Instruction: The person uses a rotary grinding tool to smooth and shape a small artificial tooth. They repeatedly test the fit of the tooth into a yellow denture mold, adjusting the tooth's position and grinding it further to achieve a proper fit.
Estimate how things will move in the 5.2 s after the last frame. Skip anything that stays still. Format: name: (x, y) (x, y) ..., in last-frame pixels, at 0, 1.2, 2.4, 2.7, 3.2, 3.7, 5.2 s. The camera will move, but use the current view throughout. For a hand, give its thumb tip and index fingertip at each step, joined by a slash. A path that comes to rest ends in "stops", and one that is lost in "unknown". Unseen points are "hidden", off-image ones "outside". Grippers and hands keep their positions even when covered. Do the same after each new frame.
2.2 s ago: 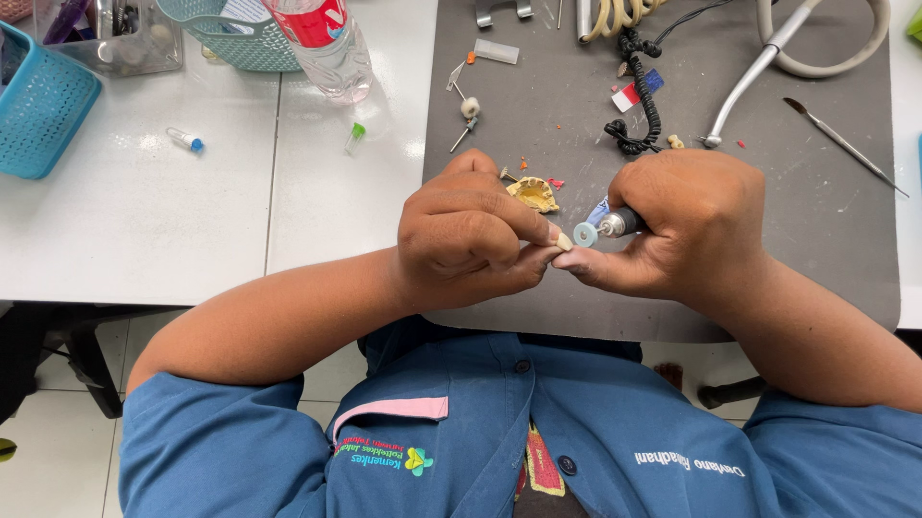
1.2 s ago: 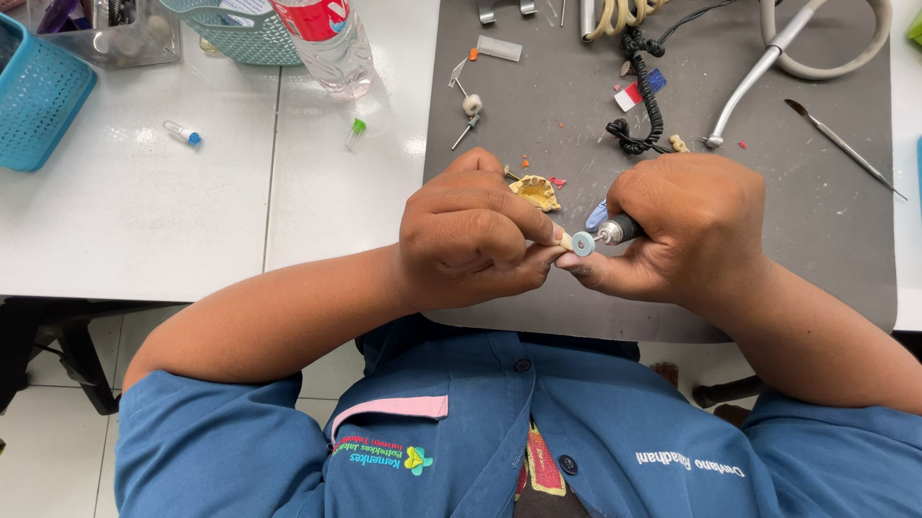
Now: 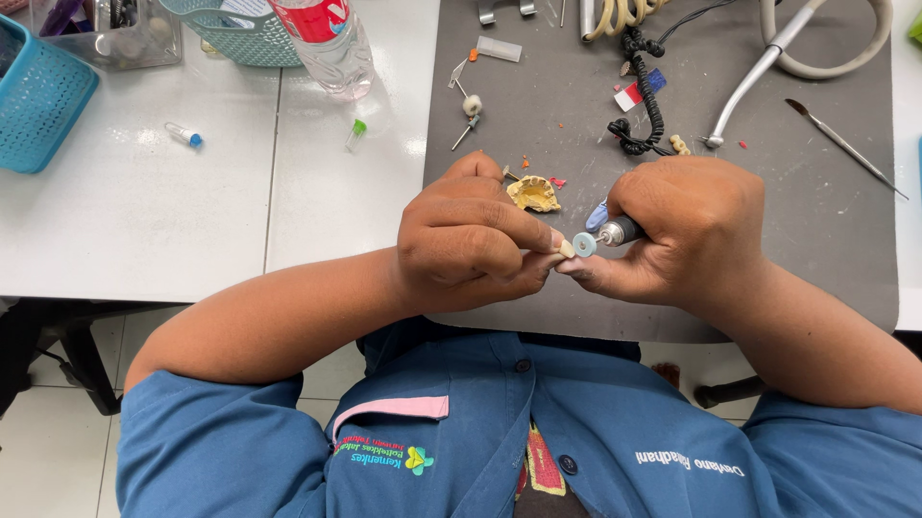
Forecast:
small white artificial tooth: (566, 249) (567, 255) (565, 262) (567, 272) (569, 277) (563, 231) (575, 232)
black rotary grinding handpiece: (627, 230) (626, 236) (627, 236) (627, 242) (626, 249) (638, 219) (628, 219)
left hand: (559, 265)/(500, 272) (557, 271)/(500, 279) (559, 268)/(499, 282) (559, 276)/(508, 291) (564, 279)/(509, 294) (546, 247)/(496, 241) (557, 232)/(517, 207)
right hand: (555, 259)/(626, 222) (556, 265)/(621, 227) (556, 269)/(623, 225) (558, 272)/(618, 228) (560, 279)/(619, 238) (560, 258)/(625, 219) (557, 254)/(624, 220)

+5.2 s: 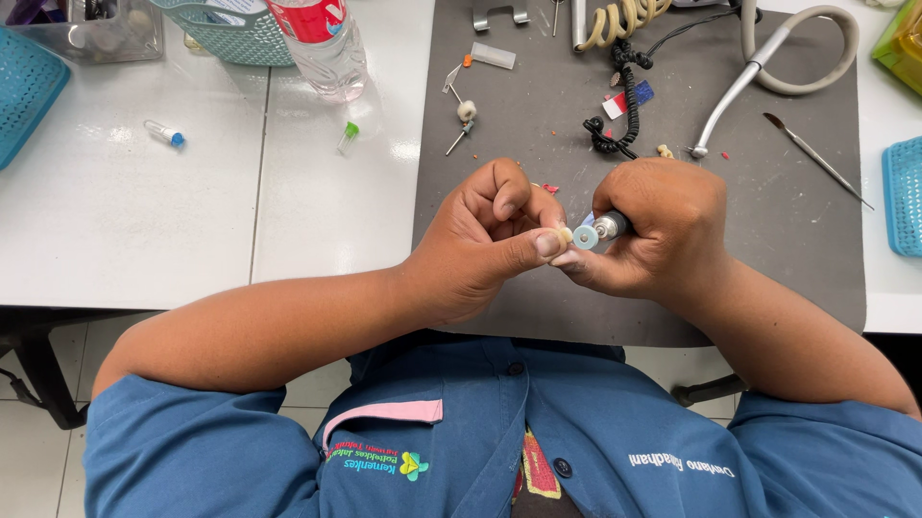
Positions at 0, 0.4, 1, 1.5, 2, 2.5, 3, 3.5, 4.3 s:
black rotary grinding handpiece: (615, 223) (616, 223) (614, 224) (616, 226) (618, 230) (616, 228) (615, 230) (614, 227) (646, 130)
left hand: (547, 234)/(508, 210) (548, 235)/(509, 211) (547, 237)/(511, 210) (547, 239)/(510, 212) (547, 242)/(511, 211) (549, 242)/(513, 212) (549, 242)/(510, 211) (547, 240)/(508, 210) (534, 234)/(486, 208)
right hand: (546, 257)/(610, 224) (546, 254)/(611, 223) (542, 255)/(610, 227) (546, 257)/(610, 225) (545, 256)/(613, 228) (547, 255)/(611, 226) (547, 255)/(610, 228) (544, 252)/(610, 228) (651, 152)/(649, 133)

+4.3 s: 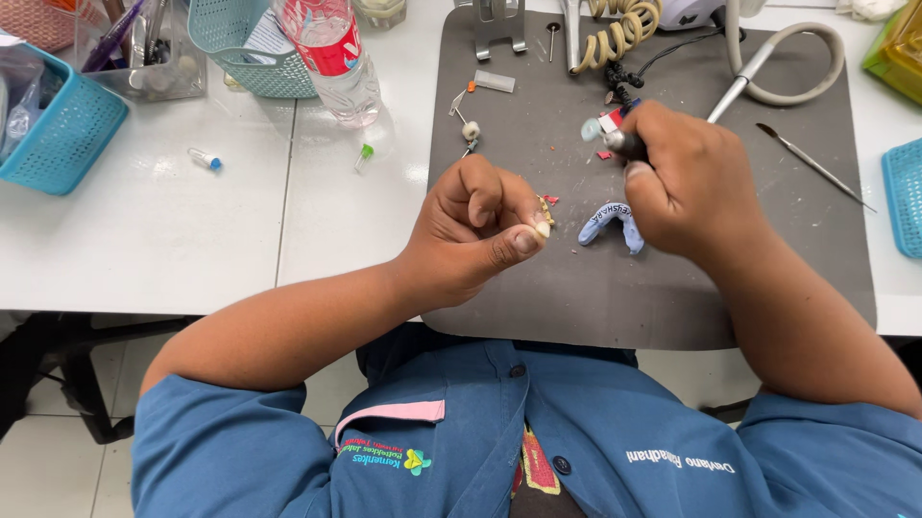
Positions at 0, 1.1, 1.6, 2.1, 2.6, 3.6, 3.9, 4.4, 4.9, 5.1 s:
small white artificial tooth: (543, 229) (550, 198) (560, 164) (532, 195) (542, 203) (549, 209) (548, 217) stops
black rotary grinding handpiece: (630, 144) (582, 162) stops
yellow denture mold: (545, 209) (545, 209) (515, 209) (513, 202) (526, 205) (532, 220) stops
left hand: (527, 237)/(484, 215) (536, 208)/(498, 206) (512, 218)/(495, 196) (523, 209)/(503, 200) (527, 221)/(519, 198) (534, 230)/(524, 205) (531, 237)/(528, 208) (530, 238)/(528, 203) (528, 242)/(525, 193) (531, 245)/(536, 199)
right hand: (636, 163)/(634, 147) (555, 208)/(564, 191) (566, 165)/(577, 165) (537, 202)/(541, 190) (553, 219)/(547, 187) (573, 226)/(573, 200) (571, 237)/(576, 207) (570, 241)/(580, 212) (573, 234)/(588, 205) (572, 236)/(588, 207)

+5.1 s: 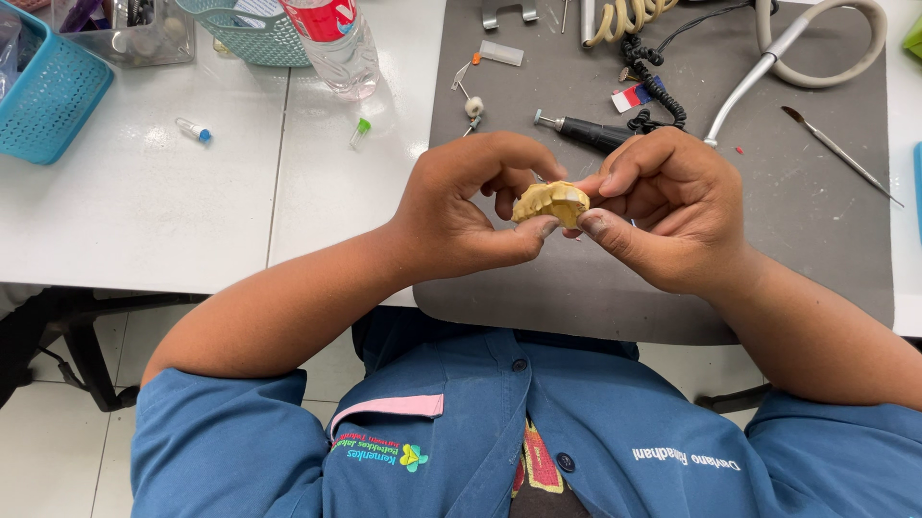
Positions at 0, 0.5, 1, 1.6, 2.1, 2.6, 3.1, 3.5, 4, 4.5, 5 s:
small white artificial tooth: (572, 199) (575, 218) (577, 230) (575, 247) (575, 230) (574, 225) (573, 228) (573, 223) (591, 180) (562, 174) (565, 190)
yellow denture mold: (550, 203) (557, 221) (559, 226) (558, 236) (554, 236) (554, 236) (554, 235) (556, 232) (540, 208) stops
left hand: (548, 228)/(556, 178) (554, 246)/(543, 209) (555, 254)/(551, 208) (551, 258)/(553, 220) (553, 261)/(550, 219) (555, 259)/(554, 214) (554, 259)/(554, 211) (558, 255)/(561, 208) (539, 215)/(539, 178) (560, 193)/(561, 175) (556, 202)/(554, 191)
right hand: (594, 218)/(612, 187) (599, 244)/(618, 211) (600, 258)/(619, 225) (596, 267)/(622, 247) (598, 260)/(617, 223) (597, 258)/(606, 223) (593, 261)/(601, 217) (586, 244)/(588, 204) (588, 183)/(603, 167) (567, 179)/(574, 164) (577, 195)/(578, 179)

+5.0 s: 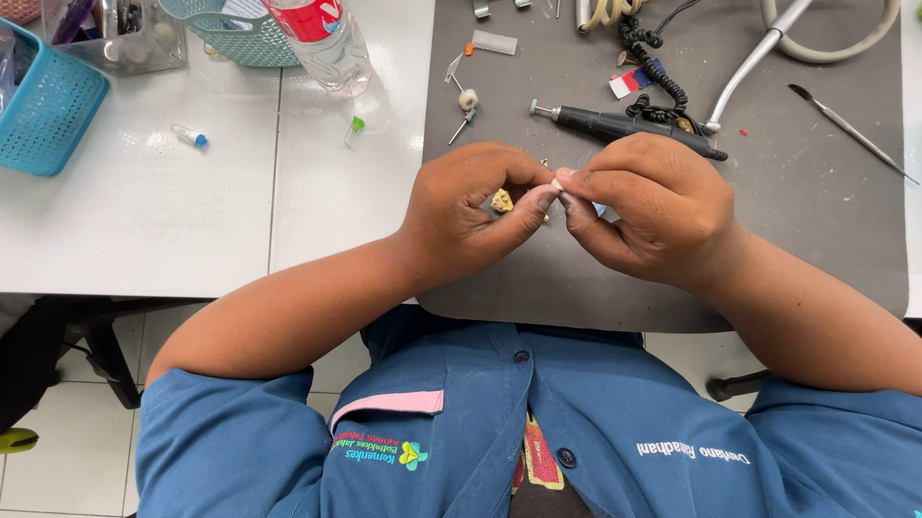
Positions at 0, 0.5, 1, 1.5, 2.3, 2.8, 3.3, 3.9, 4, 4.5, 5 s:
small white artificial tooth: (556, 186) (542, 194) (538, 197) (542, 211) (537, 203) (536, 201) (538, 210) stops
black rotary grinding handpiece: (628, 129) (613, 125) (705, 57) (614, 154) (625, 154) (607, 194) (608, 196) (606, 202) stops
left hand: (547, 198)/(545, 187) (529, 205)/(529, 200) (528, 212)/(525, 206) (537, 222)/(524, 213) (528, 215)/(520, 210) (526, 212)/(518, 203) (534, 221)/(520, 212) (535, 230)/(523, 219) stops
right hand: (569, 190)/(568, 174) (602, 143)/(607, 105) (714, 74)/(693, 56) (589, 175)/(593, 155) (600, 169)/(611, 157) (550, 233)/(597, 194) (535, 238)/(609, 205) (534, 247)/(604, 206) (536, 242)/(607, 207) (535, 248)/(608, 212) (537, 251)/(608, 216)

